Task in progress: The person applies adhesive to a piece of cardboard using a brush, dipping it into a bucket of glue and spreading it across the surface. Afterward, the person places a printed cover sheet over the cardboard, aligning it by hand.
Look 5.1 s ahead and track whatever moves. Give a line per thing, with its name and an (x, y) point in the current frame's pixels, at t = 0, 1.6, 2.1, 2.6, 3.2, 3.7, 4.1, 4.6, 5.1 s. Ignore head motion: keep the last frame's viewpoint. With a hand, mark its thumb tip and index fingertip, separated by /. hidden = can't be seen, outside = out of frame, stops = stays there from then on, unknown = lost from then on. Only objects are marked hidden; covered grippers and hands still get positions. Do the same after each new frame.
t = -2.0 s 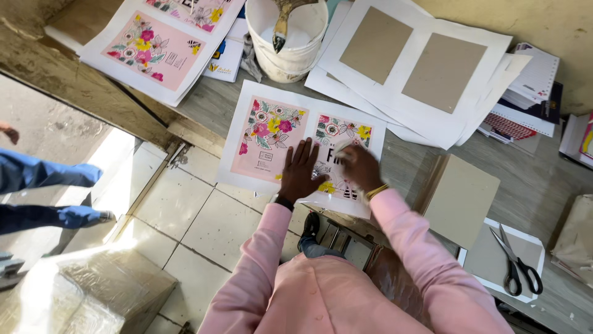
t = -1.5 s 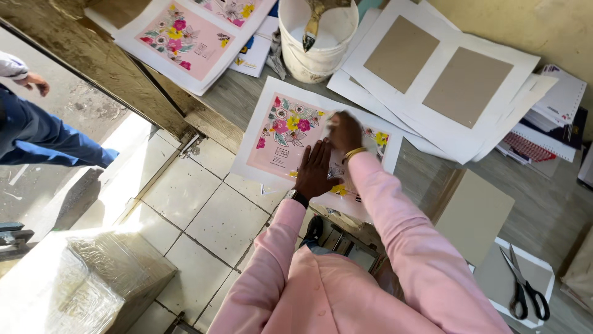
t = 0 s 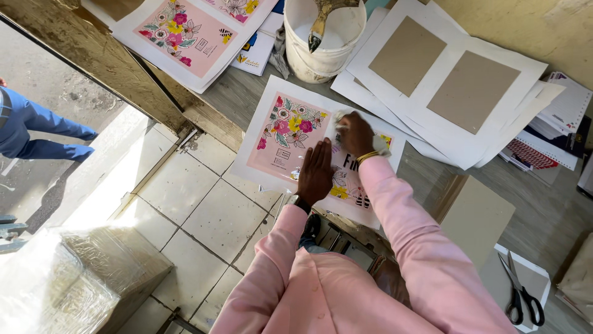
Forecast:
floral cover sheet backed with grey boards: (318, 150) (322, 156) (316, 158) (328, 167) (313, 169) (329, 186) (333, 185) (360, 177) (375, 180)
crumpled pale cloth: (341, 123) (422, 188) (422, 188) (422, 188) (422, 188) (422, 188) hidden hidden hidden
left hand: (341, 168)/(334, 141) (322, 200)/(317, 195) (319, 200)/(312, 187) (324, 205)/(332, 200) (288, 201)/(300, 196) (288, 216)/(290, 209) (276, 223)/(270, 196) (275, 248)/(266, 212) (290, 273)/(288, 245)
right hand: (338, 133)/(338, 129) outside outside outside (354, 229)/(356, 219) (359, 230)/(358, 224) (366, 245)/(383, 228) (381, 274)/(407, 249) (403, 267)/(414, 237)

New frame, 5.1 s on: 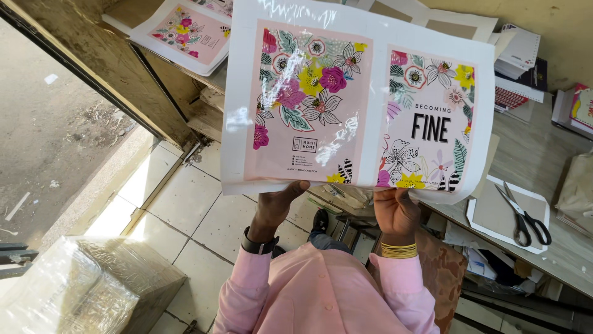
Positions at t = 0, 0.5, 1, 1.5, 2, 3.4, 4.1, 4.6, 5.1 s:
floral cover sheet backed with grey boards: (369, 104) (383, 107) (403, 105) (401, 102) (403, 101) (410, 124) (413, 122) (395, 132) (384, 126)
left hand: (308, 186)/(303, 160) (304, 189)/(296, 157) (289, 179)/(273, 150) (288, 179)/(270, 148) (290, 179)/(274, 147) (289, 177)/(292, 176) (290, 177)/(293, 174) (281, 167)/(284, 169) (272, 157)/(278, 159)
right hand: (407, 191)/(412, 167) (415, 194)/(423, 166) (428, 192)/(437, 165) (430, 189)/(436, 164) (437, 189)/(442, 163) (443, 207)/(454, 176) (442, 204)/(451, 174) (434, 208)/(451, 177) (436, 201)/(446, 172)

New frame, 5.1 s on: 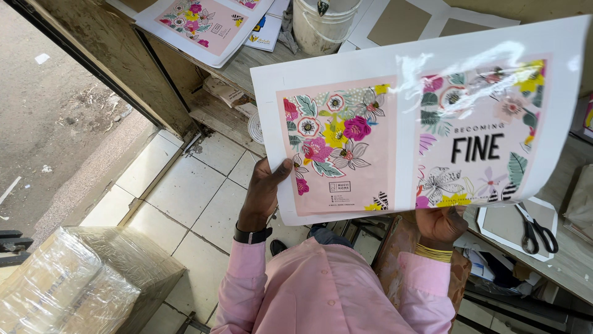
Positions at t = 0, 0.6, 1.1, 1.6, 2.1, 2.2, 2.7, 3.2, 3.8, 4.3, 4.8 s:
floral cover sheet backed with grey boards: (408, 130) (334, 156) (331, 155) (352, 142) (466, 46) (489, 13) (424, 47) stops
wide glue brush with wooden handle: (322, 7) (322, 7) (322, 7) (322, 7) (322, 7) (322, 7) (322, 7) (322, 7) (341, 4) outside (435, 12)
floral printed cover sheet: (208, 16) (208, 16) (208, 16) (208, 16) (208, 16) (208, 16) (208, 16) (208, 16) (208, 16) (224, 8) (213, 5)
left hand: (295, 159)/(300, 162) (278, 165)/(277, 159) (278, 173)/(277, 169) (314, 164)/(317, 151) (306, 139)/(313, 139) (305, 136)/(312, 135) (308, 123)/(314, 122) (303, 112)/(308, 113) (248, 84)/(250, 84) (225, 69)/(226, 67) (218, 53)/(205, 61)
right hand: (454, 207)/(465, 178) (375, 191)/(375, 197) (351, 208)/(355, 213) (367, 184)/(366, 164) (499, 97)/(501, 93) (513, 81)/(513, 77) (414, 99)/(408, 101) (399, 76)/(394, 73) (340, 21)/(321, 4) outside (421, 12)/(431, 12)

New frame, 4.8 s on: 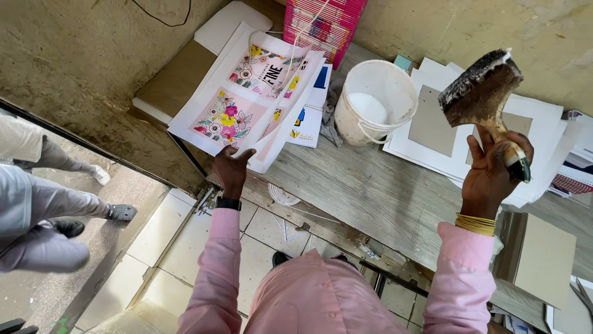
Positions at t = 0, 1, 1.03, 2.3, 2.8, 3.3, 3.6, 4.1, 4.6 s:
wide glue brush with wooden handle: (486, 107) outside outside outside (587, 245) (485, 196) (438, 173) (441, 87) (388, 91)
grey cardboard piece: (547, 260) (547, 260) (547, 260) (541, 260) (539, 248) (407, 210) (359, 198) (315, 201) (311, 199)
floral printed cover sheet: (245, 95) (264, 100) stops
left hand: (257, 152)/(241, 159) (360, 196)/(359, 185) (377, 204)/(377, 194) (524, 289)/(535, 284) outside (387, 223)/(390, 216) (332, 213)/(332, 224) (291, 224)/(297, 222) (304, 232)/(293, 231)
right hand: (503, 144)/(512, 141) outside outside outside outside unknown

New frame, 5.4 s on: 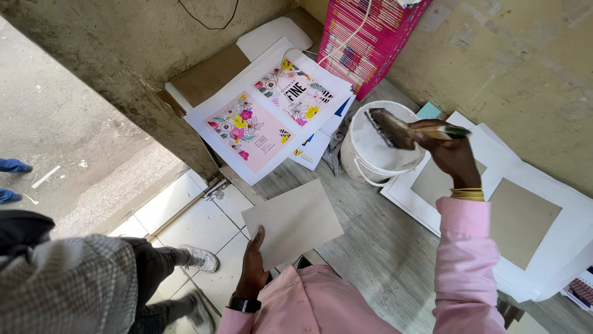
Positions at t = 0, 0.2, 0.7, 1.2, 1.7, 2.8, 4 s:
wide glue brush with wooden handle: (408, 131) (408, 142) (413, 143) (427, 133) (346, 184) (298, 258) (318, 332)
grey cardboard piece: (293, 224) (294, 220) (294, 211) (309, 198) (313, 164) (266, 194) (273, 218)
left hand: (261, 233)/(270, 228) (270, 238)/(267, 225) (260, 222)/(268, 211) (268, 207)/(285, 199) (278, 196)/(296, 182) (217, 212)/(244, 201) (211, 232)/(245, 220)
right hand: (414, 141)/(413, 135) (420, 157)/(416, 148) (439, 158)/(438, 146) (457, 155)/(449, 146) (377, 193)/(375, 183) (305, 275)/(302, 264) outside

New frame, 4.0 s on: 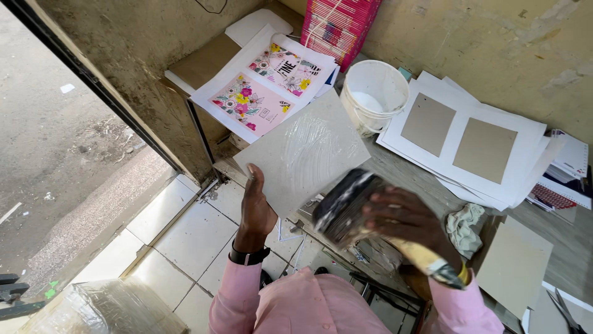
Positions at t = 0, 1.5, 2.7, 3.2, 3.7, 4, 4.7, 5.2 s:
wide glue brush with wooden handle: (366, 218) (429, 159) (464, 153) (429, 187) (482, 155) (405, 181) (394, 175) (431, 160)
grey cardboard piece: (304, 151) (339, 155) (341, 166) (334, 165) (333, 172) (335, 173) (346, 175) (342, 175)
left hand: (252, 169)/(278, 160) (298, 172)/(316, 164) (291, 179)/(305, 181) (286, 176)/(299, 177) (287, 180)/(300, 185) (295, 176)/(308, 185) (317, 170)/(332, 183) (300, 173)/(313, 174)
right hand: (380, 241)/(369, 238) (427, 191)/(421, 181) (460, 152)/(479, 152) (438, 188)/(453, 181) (493, 154)/(501, 153) (411, 179)/(419, 174) (398, 175)/(405, 171) (410, 170)/(424, 172)

